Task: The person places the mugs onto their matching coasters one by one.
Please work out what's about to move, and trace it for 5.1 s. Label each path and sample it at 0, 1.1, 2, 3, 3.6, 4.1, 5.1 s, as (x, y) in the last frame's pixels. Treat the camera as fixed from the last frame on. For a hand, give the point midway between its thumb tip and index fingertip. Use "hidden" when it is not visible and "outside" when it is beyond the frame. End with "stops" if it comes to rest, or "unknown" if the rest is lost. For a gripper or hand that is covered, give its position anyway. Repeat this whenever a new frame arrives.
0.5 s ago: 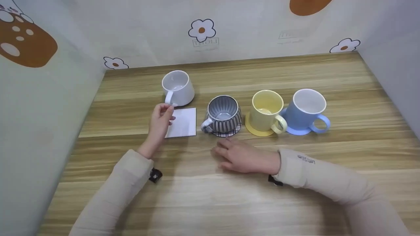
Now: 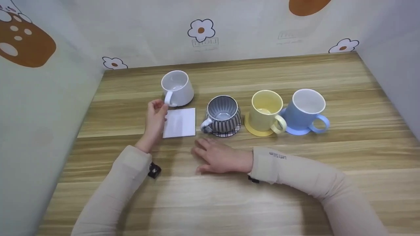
white mug: (177, 88) (177, 88) (178, 89) (177, 89) (178, 89) (178, 95) (176, 105)
left hand: (162, 105) (165, 102) (173, 99) (170, 101) (170, 102) (168, 108) (165, 120)
right hand: (192, 161) (181, 147) stops

